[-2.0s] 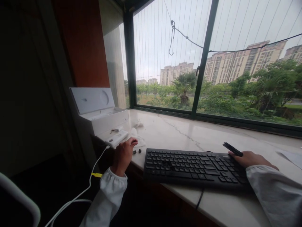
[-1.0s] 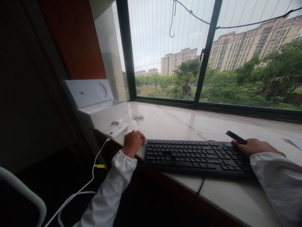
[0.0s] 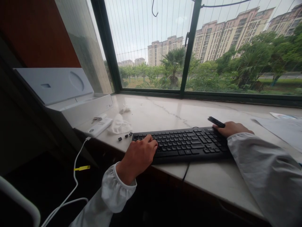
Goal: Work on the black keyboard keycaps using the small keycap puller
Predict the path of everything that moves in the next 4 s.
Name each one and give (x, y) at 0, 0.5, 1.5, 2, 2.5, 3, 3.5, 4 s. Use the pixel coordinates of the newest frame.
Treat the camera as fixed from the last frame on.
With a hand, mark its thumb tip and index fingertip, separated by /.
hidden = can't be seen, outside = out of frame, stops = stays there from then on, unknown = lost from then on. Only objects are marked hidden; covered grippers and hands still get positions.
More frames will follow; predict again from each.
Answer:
dark stick-shaped keycap puller: (217, 122) (216, 122) (216, 123) (216, 123) (227, 108) (179, 119) (169, 119) (167, 119)
right hand: (212, 124)/(223, 130) (212, 124)/(223, 130) (211, 127)/(222, 130) (212, 128)/(222, 130) (213, 107)/(216, 118) (169, 114)/(171, 126) (158, 118)/(162, 127) (157, 118)/(162, 128)

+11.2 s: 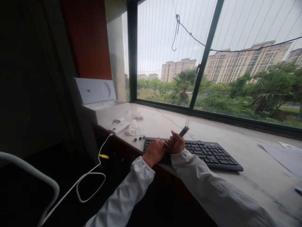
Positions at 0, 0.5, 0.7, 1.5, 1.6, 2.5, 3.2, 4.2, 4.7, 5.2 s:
dark stick-shaped keycap puller: (183, 132) (178, 130) (175, 129) (182, 130) (180, 129) (172, 136) (180, 122) (178, 123) stops
right hand: (172, 131)/(177, 141) (169, 130)/(175, 139) (165, 130)/(173, 138) (172, 128)/(177, 137) (170, 128)/(176, 137) (162, 135)/(168, 144) (172, 124)/(177, 133) stops

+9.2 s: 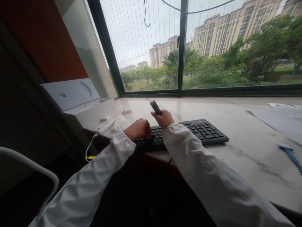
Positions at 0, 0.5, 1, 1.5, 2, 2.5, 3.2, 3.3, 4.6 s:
dark stick-shaped keycap puller: (156, 108) (156, 109) (155, 109) (150, 127) (152, 129) (152, 130) (158, 119) (161, 117) (165, 119)
left hand: (149, 138)/(151, 135) (149, 137)/(151, 136) (149, 133)/(152, 133) (145, 139)/(146, 138) (144, 142)/(146, 140) (143, 142)/(146, 140) (143, 148)/(144, 142) (142, 146)/(141, 138) (139, 147)/(130, 136)
right hand: (152, 113)/(156, 119) (152, 113)/(156, 120) (151, 113)/(156, 120) (150, 135)/(151, 133) (152, 139)/(151, 136) (152, 137)/(151, 135) (156, 127)/(157, 127) (160, 124)/(161, 124) (165, 123)/(167, 121)

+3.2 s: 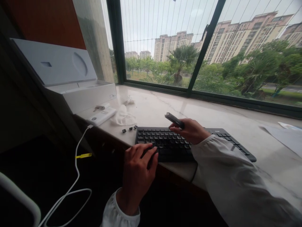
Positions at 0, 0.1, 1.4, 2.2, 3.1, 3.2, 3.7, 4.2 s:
dark stick-shaped keycap puller: (175, 120) (178, 118) (179, 120) (180, 116) (167, 115) (166, 115) (168, 118) (139, 131)
left hand: (156, 155)/(158, 147) (155, 152)/(155, 142) (149, 152)/(137, 135) (150, 152)/(142, 139) (150, 148)/(152, 141) (150, 148)/(152, 141) (149, 148)/(151, 141) (146, 154)/(147, 149)
right hand: (171, 129)/(170, 129) (175, 126)/(175, 126) (180, 126)/(181, 123) (176, 118)/(177, 122) unknown

